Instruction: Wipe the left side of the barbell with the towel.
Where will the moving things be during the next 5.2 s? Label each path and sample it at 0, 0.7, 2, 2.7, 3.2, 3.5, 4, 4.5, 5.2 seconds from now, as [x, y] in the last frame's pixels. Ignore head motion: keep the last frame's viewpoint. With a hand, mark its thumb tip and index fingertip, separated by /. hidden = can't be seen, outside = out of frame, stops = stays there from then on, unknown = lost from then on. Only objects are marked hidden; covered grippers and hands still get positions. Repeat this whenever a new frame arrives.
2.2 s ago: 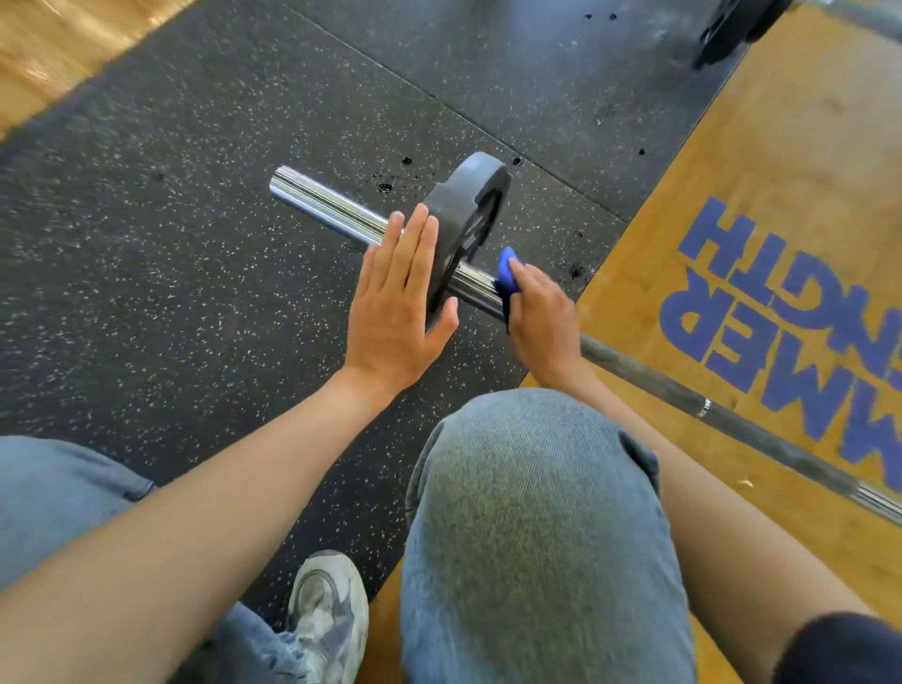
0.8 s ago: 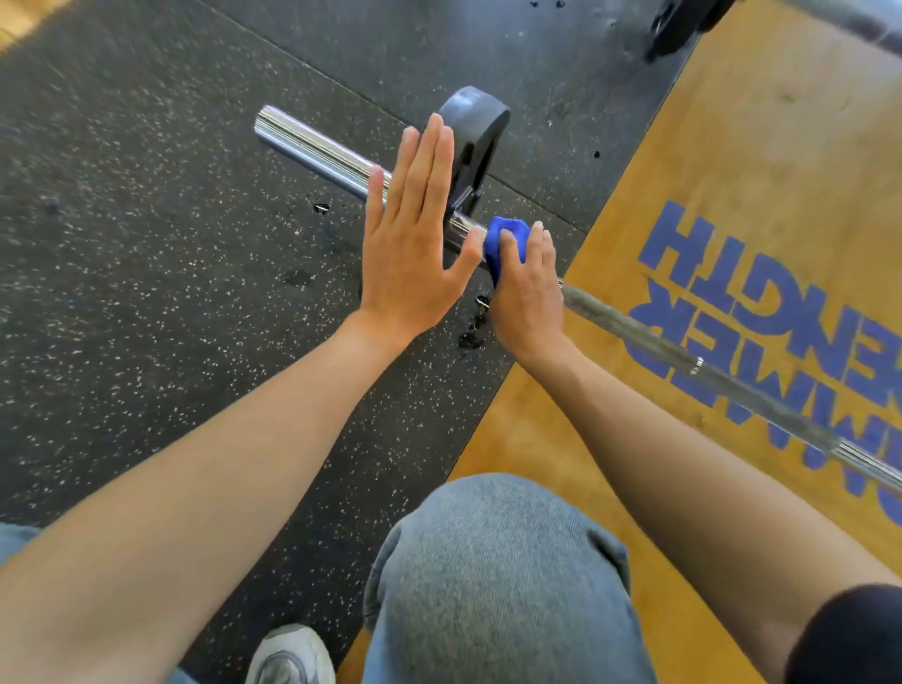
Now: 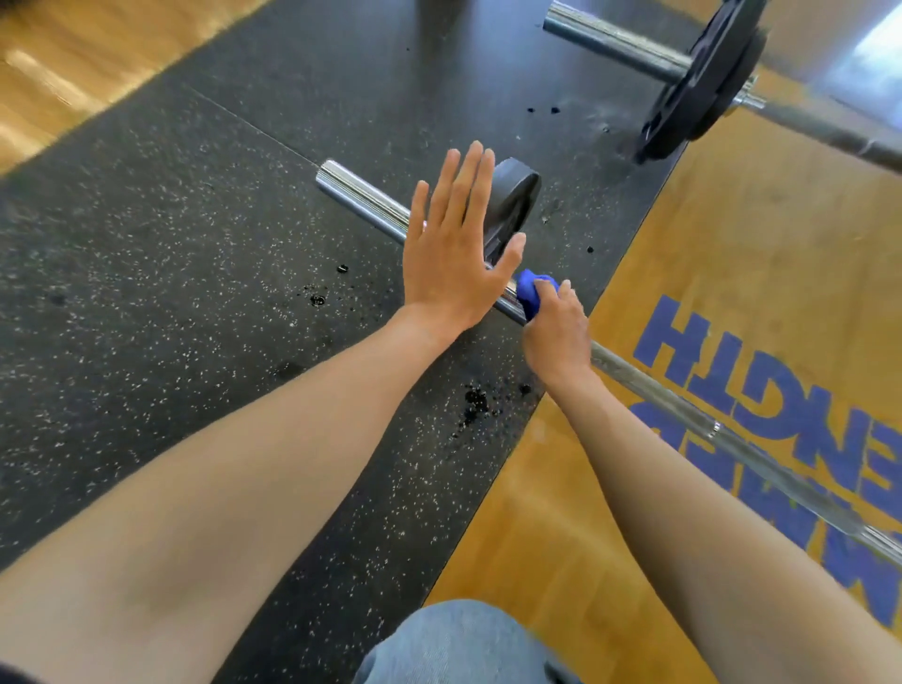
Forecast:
barbell with a black plate: [627, 375] [654, 325] [650, 300] [638, 326] [602, 380] [586, 428] [608, 493] [610, 473] [635, 418]
blue towel: [534, 292] [567, 248] [572, 243] [554, 263] [523, 306] [499, 337] [530, 428] [529, 417] [546, 360]
left hand: [512, 236]/[479, 162] [608, 139]/[572, 73] [616, 116]/[585, 63] [554, 183]/[539, 112] [446, 300]/[429, 231] [404, 389]/[382, 322] [492, 398]/[501, 352] [520, 382]/[518, 342] [523, 331]/[522, 292]
right hand: [550, 325]/[539, 295] [585, 275]/[576, 250] [581, 278]/[575, 246] [566, 292]/[562, 262] [531, 341]/[528, 312] [514, 366]/[506, 343] [552, 466]/[542, 416] [543, 449]/[537, 403] [574, 398]/[557, 356]

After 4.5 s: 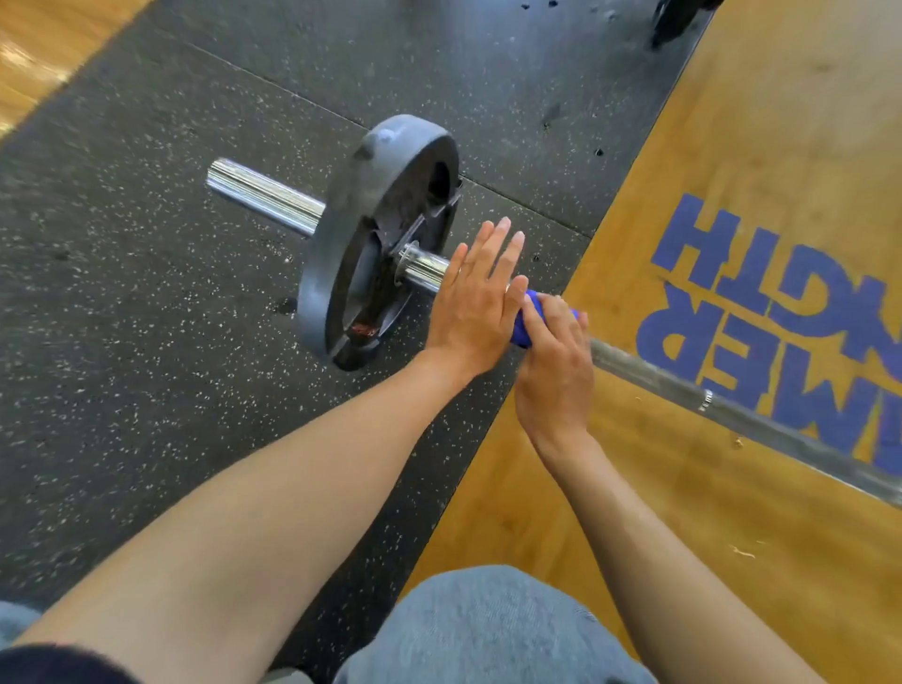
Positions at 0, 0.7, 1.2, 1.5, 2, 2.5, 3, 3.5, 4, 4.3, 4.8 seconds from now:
barbell with a black plate: [623, 365] [651, 310] [663, 284] [671, 266] [691, 243] [730, 230] [702, 216] [748, 219] [677, 162] [668, 149] [735, 213]
blue towel: [533, 319] [549, 258] [578, 245] [584, 224] [599, 189] [668, 196] [653, 171] [691, 173] [727, 170] [709, 157] [674, 182]
left hand: [517, 275]/[514, 238] [520, 225]/[517, 186] [542, 191]/[536, 165] [559, 171]/[545, 153] [585, 137]/[563, 130] [603, 105]/[596, 93] [647, 106]/[641, 101] [659, 89]/[650, 97] [683, 64]/[667, 56] [690, 62]/[675, 27] [667, 102]/[645, 77]
right hand: [550, 351]/[540, 303] [581, 295]/[561, 254] [599, 286]/[584, 232] [610, 266]/[596, 208] [621, 221]/[615, 158] [660, 217]/[673, 177] [632, 196]/[641, 146] [691, 194]/[703, 157] [718, 198]/[745, 159] [711, 184]/[726, 144] [662, 208]/[678, 163]

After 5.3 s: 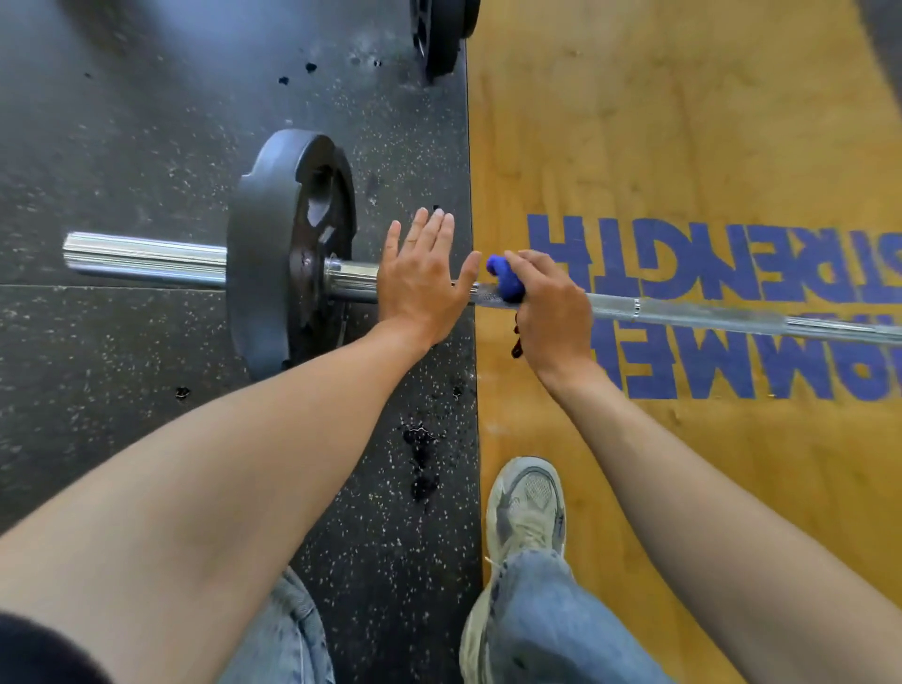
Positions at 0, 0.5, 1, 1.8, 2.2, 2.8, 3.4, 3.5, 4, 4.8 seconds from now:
barbell with a black plate: [603, 306] [590, 332] [574, 332] [589, 360] [578, 394] [603, 452] [624, 442] [521, 443] [613, 488] [622, 497]
blue towel: [510, 281] [514, 306] [499, 303] [511, 332] [504, 371] [512, 431] [545, 452] [555, 443] [508, 483] [503, 496]
left hand: [471, 252]/[440, 221] [460, 286]/[436, 251] [458, 288]/[439, 256] [450, 317]/[439, 288] [465, 379]/[435, 327] [447, 484]/[443, 407] [466, 392]/[440, 351] [469, 400]/[442, 357] [467, 443]/[445, 395] [465, 450]/[445, 400]
right hand: [529, 288]/[512, 253] [498, 338]/[494, 305] [524, 339]/[500, 287] [533, 369]/[516, 320] [524, 406]/[499, 359] [545, 458]/[513, 416] [583, 472]/[544, 441] [595, 462]/[565, 421] [539, 504]/[509, 469] [540, 512]/[497, 482]

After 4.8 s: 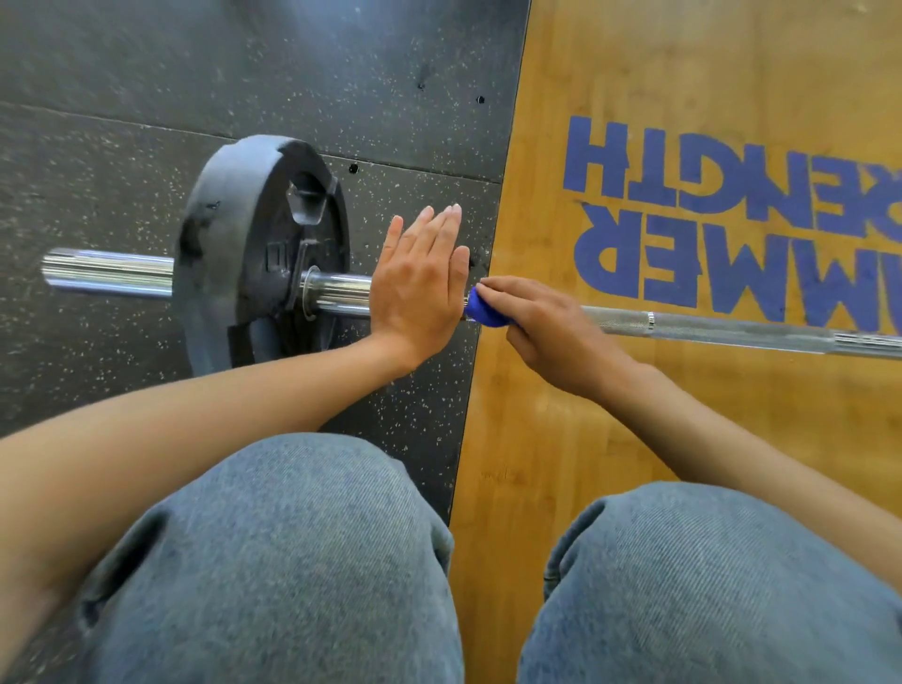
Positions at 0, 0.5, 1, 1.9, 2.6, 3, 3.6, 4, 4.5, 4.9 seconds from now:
barbell with a black plate: [603, 320] [613, 328] [607, 335] [605, 194] [609, 130] [614, 105] [628, 91] [561, 84] [556, 102] [570, 125]
blue towel: [488, 306] [484, 318] [482, 327] [523, 182] [530, 116] [546, 85] [571, 62] [611, 77] [601, 106] [633, 142]
left hand: [457, 244]/[448, 208] [458, 258]/[449, 220] [453, 264]/[446, 232] [477, 136]/[454, 111] [484, 71]/[477, 51] [497, 34]/[490, 15] [514, 7]/outside [508, 12]/[492, 4] [503, 39]/[483, 35] [491, 76]/[476, 49]
right hand: [520, 326]/[484, 293] [511, 332]/[473, 303] [522, 343]/[483, 308] [559, 206]/[536, 166] [558, 147]/[542, 99] [568, 106]/[557, 71] [582, 86]/[588, 46] [617, 98]/[626, 63] [627, 125]/[623, 89] [643, 165]/[650, 127]

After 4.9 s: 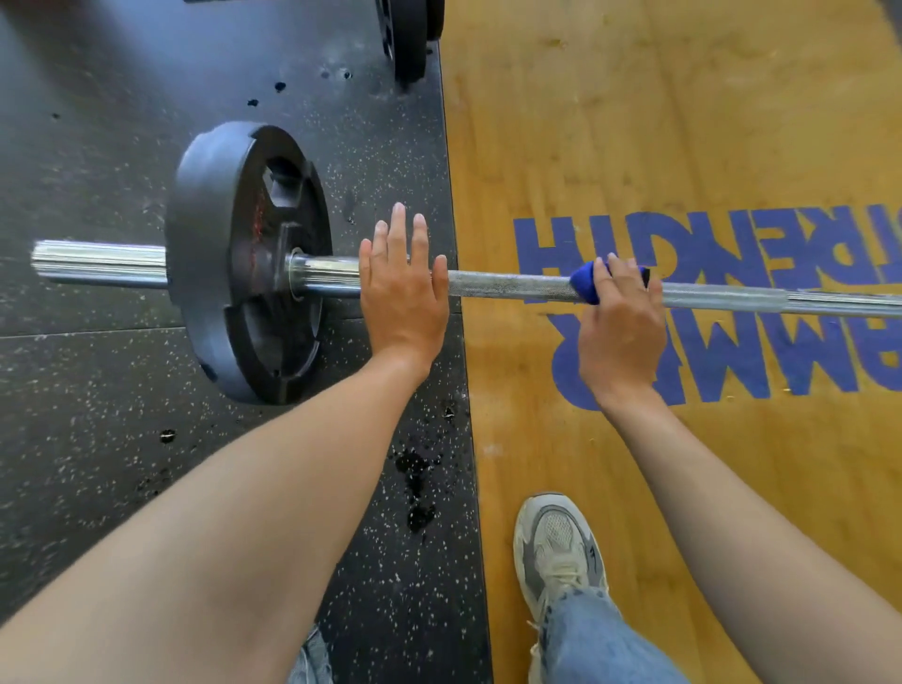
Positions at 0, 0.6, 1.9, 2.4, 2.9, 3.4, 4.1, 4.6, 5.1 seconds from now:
barbell with a black plate: [528, 286] [524, 317] [551, 409] [543, 390] [531, 380] [556, 326] [531, 258] [538, 233] [527, 255]
blue towel: [595, 282] [562, 317] [618, 418] [621, 402] [580, 386] [620, 325] [570, 256] [595, 229] [578, 245]
left hand: [433, 254]/[408, 220] [503, 270]/[476, 247] [500, 383]/[484, 341] [481, 407]/[487, 359] [504, 342]/[485, 320] [506, 279]/[483, 249] [512, 200]/[482, 151] [516, 168]/[482, 127] [522, 195]/[486, 157]
right hand: [611, 306]/[609, 266] [591, 345]/[575, 295] [669, 418]/[615, 379] [657, 414]/[622, 361] [615, 412]/[586, 367] [645, 346]/[631, 308] [599, 275]/[579, 234] [620, 244]/[606, 207] [591, 274]/[587, 228]

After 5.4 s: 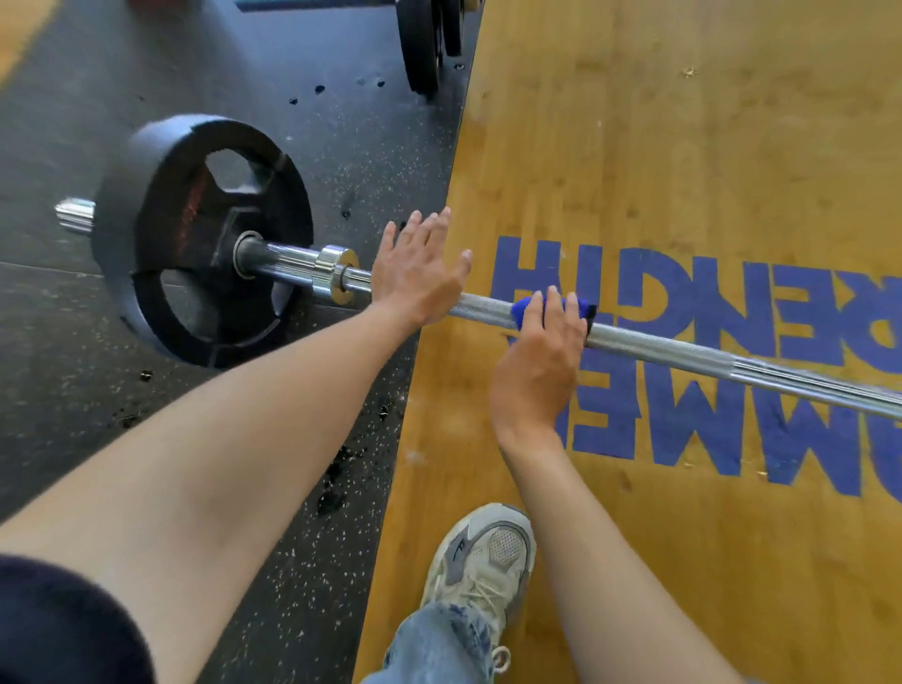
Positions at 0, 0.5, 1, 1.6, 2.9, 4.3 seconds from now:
barbell with a black plate: [486, 310] [458, 371] [459, 450] [451, 488] [518, 360] [538, 239]
blue towel: [543, 313] [495, 379] [523, 455] [504, 495] [560, 368] [574, 228]
left hand: [464, 250]/[442, 209] [436, 317]/[421, 276] [408, 396]/[403, 351] [393, 443]/[389, 397] [497, 312]/[482, 298] [535, 176]/[510, 142]
right hand: [532, 347]/[543, 300] [517, 410]/[510, 361] [525, 489]/[531, 439] [527, 528]/[514, 474] [576, 396]/[566, 348] [594, 254]/[574, 209]

